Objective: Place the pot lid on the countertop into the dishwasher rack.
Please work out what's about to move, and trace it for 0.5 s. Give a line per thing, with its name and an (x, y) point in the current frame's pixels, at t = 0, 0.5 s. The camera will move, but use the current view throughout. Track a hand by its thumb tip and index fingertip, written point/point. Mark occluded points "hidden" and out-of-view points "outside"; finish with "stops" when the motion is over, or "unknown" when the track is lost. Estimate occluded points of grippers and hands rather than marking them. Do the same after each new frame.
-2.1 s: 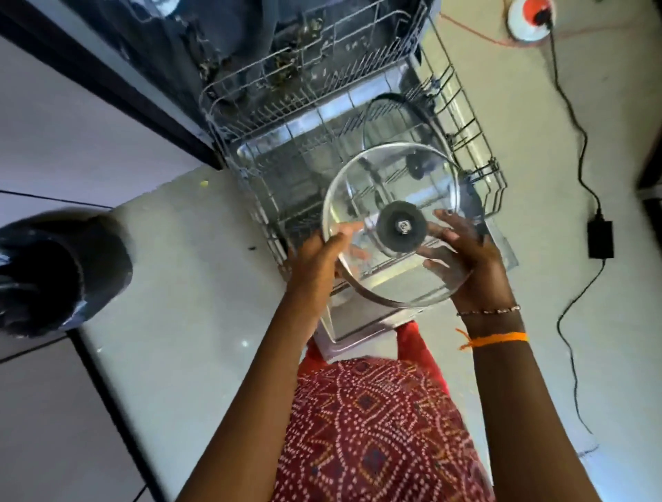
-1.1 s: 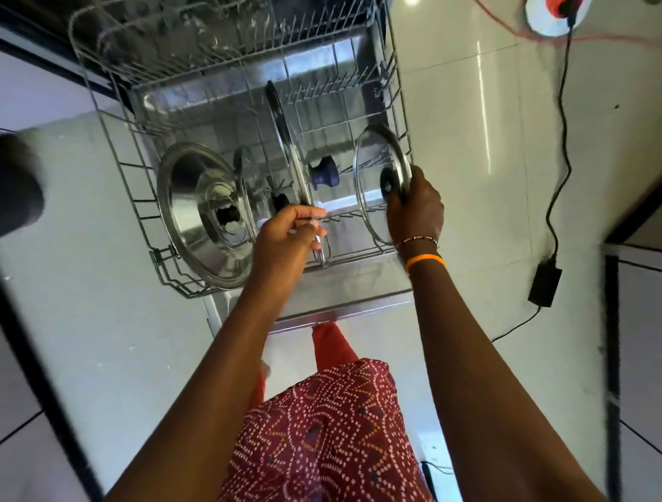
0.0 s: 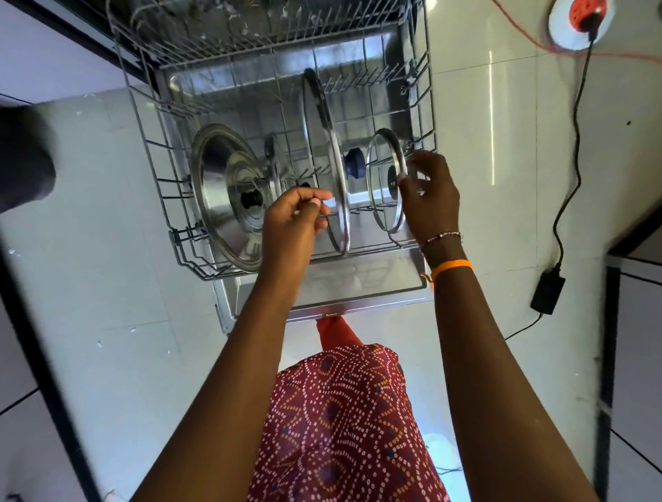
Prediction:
left hand: (312, 201)/(330, 195) (32, 248)/(20, 237)
right hand: (404, 178)/(413, 158) (110, 229)/(81, 225)

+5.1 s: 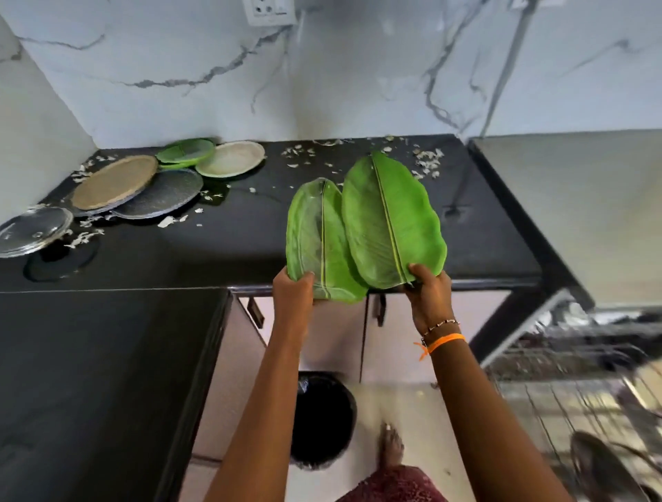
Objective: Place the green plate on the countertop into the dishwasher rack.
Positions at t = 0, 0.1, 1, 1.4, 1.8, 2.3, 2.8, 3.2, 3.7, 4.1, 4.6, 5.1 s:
green leaf-shaped plate: (321, 240) (349, 257) (647, 491) (610, 444) (565, 407) (551, 406) (555, 398) (607, 389) (596, 388) (600, 384) (597, 378) (576, 387)
green leaf-shaped plate: (392, 220) (418, 240) outside outside (609, 399) (566, 385) (557, 391) stops
left hand: (310, 277)/(314, 268) (340, 298)/(345, 287) outside (625, 463)/(601, 441) (581, 420)/(566, 412) (556, 423)/(554, 412) (557, 410)/(552, 406) (570, 397)/(567, 400) (569, 401)/(569, 405) (566, 398)/(567, 399) (567, 402)/(567, 402) (562, 401)/(561, 404)
right hand: (408, 267)/(412, 258) (431, 298)/(437, 287) outside outside (631, 416)/(633, 416) (593, 416)/(588, 403) (577, 397)/(569, 398) (618, 393)/(612, 388) (610, 391)/(606, 386) (614, 389)/(610, 385) (614, 390)/(610, 385) (590, 396)/(587, 389)

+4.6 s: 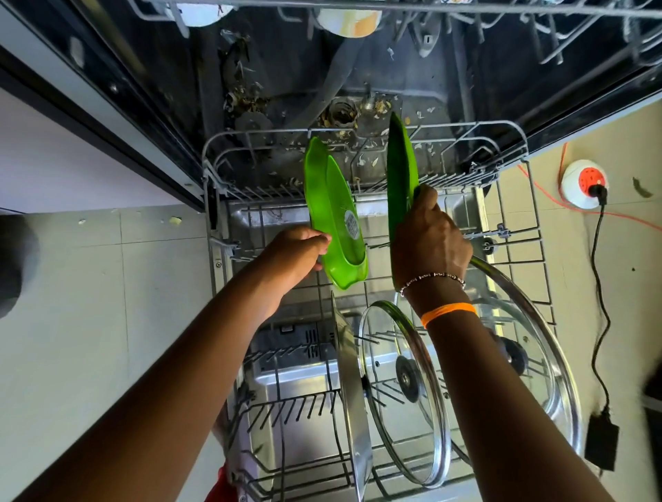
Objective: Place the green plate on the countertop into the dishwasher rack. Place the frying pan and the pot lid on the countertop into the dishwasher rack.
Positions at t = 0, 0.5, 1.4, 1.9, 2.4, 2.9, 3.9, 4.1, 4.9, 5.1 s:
green leaf-shaped plate: (401, 181) (369, 201) (411, 185) (406, 202) (400, 208) (388, 214) stops
left hand: (323, 236)/(333, 234) (313, 235)/(320, 238) (320, 240)/(328, 241) (321, 244)/(332, 252) (325, 243)/(333, 245) (321, 250)/(331, 252) unknown
right hand: (422, 206)/(421, 197) (384, 218)/(388, 205) (431, 192)/(437, 159) (427, 212)/(433, 181) (421, 220)/(425, 192) (394, 212)/(410, 178) unknown

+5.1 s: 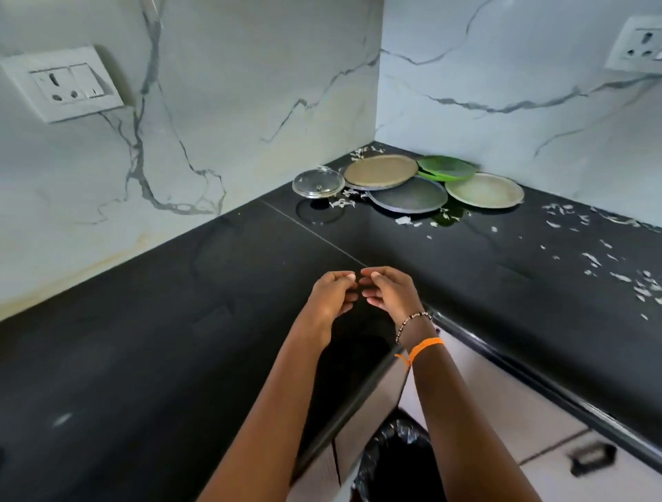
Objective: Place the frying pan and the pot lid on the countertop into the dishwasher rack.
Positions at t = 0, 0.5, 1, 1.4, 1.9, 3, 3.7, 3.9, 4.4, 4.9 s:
speckled grey frying pan: (409, 196) (409, 196) (407, 194) (406, 187) (425, 201) outside hidden hidden hidden outside
small glass pot lid: (319, 182) (319, 182) (319, 180) (326, 196) (334, 212) outside outside outside outside outside
left hand: (349, 275)/(358, 273) (328, 209)/(332, 212) (321, 192)/(322, 197) (324, 212)/(320, 212) (325, 237)/(328, 230) outside outside outside outside outside
right hand: (375, 275)/(359, 275) (382, 219)/(379, 217) (413, 212)/(424, 209) (417, 197)/(415, 197) (442, 217)/(440, 216) outside unknown

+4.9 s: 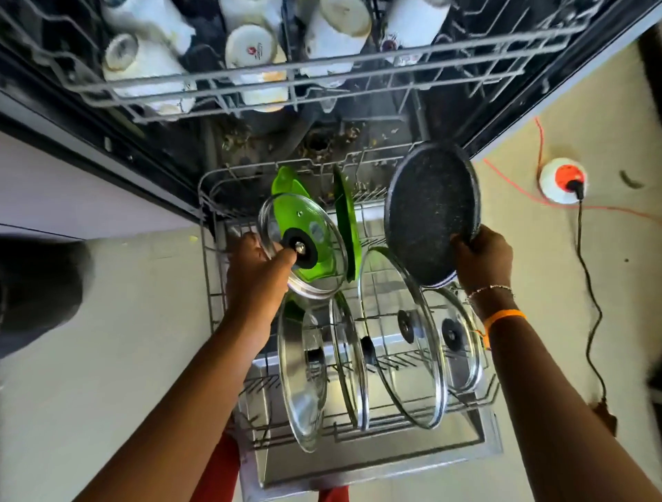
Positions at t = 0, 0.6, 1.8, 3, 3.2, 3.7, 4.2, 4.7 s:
speckled grey frying pan: (431, 214) (389, 209) (375, 240) stops
small glass pot lid: (302, 246) (315, 246) (218, 337) (244, 398) (246, 383) (249, 378) (268, 372) (268, 393)
left hand: (297, 250)/(287, 247) (302, 252)/(298, 247) (174, 310)/(189, 316) (215, 406)/(235, 392) (202, 404)/(221, 395) (207, 398)/(223, 389) (207, 405)/(224, 394) (211, 401)/(231, 393)
right hand: (460, 237)/(460, 241) (411, 210)/(412, 197) (248, 351)/(240, 321) (212, 442)/(256, 379) (225, 427)/(254, 364) (216, 399)/(260, 357) (245, 395)/(276, 352) (241, 435)/(279, 386)

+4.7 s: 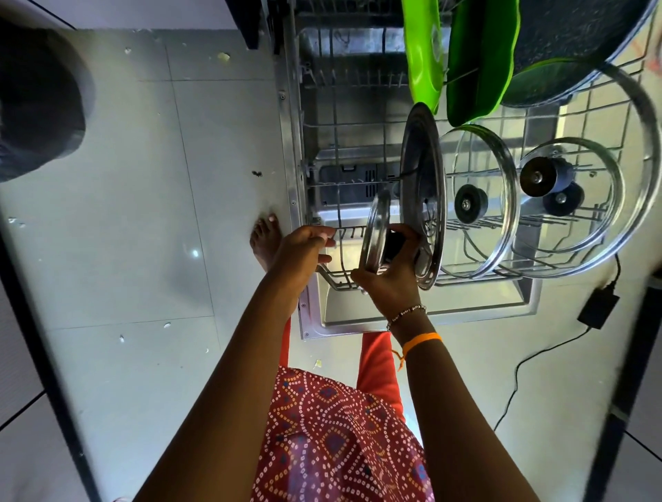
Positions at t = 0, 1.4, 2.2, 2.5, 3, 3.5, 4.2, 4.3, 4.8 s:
small glass pot lid: (379, 234) (376, 205) (391, 199) (390, 203) (387, 229) (356, 201) (358, 191) stops
left hand: (318, 235)/(333, 231) (331, 222)/(341, 210) (329, 226)/(338, 213) (330, 227)/(340, 215) (323, 234)/(334, 224) (323, 221)/(334, 213) (346, 218)/(351, 206) (342, 217)/(352, 207) (355, 223)/(355, 213)
right hand: (350, 272)/(388, 229) (350, 237)/(387, 198) (393, 227)/(410, 185) (390, 233)/(409, 189) (391, 259)/(414, 217) (328, 235)/(373, 186) (344, 224)/(373, 173) (345, 228)/(371, 176) (346, 233)/(372, 183)

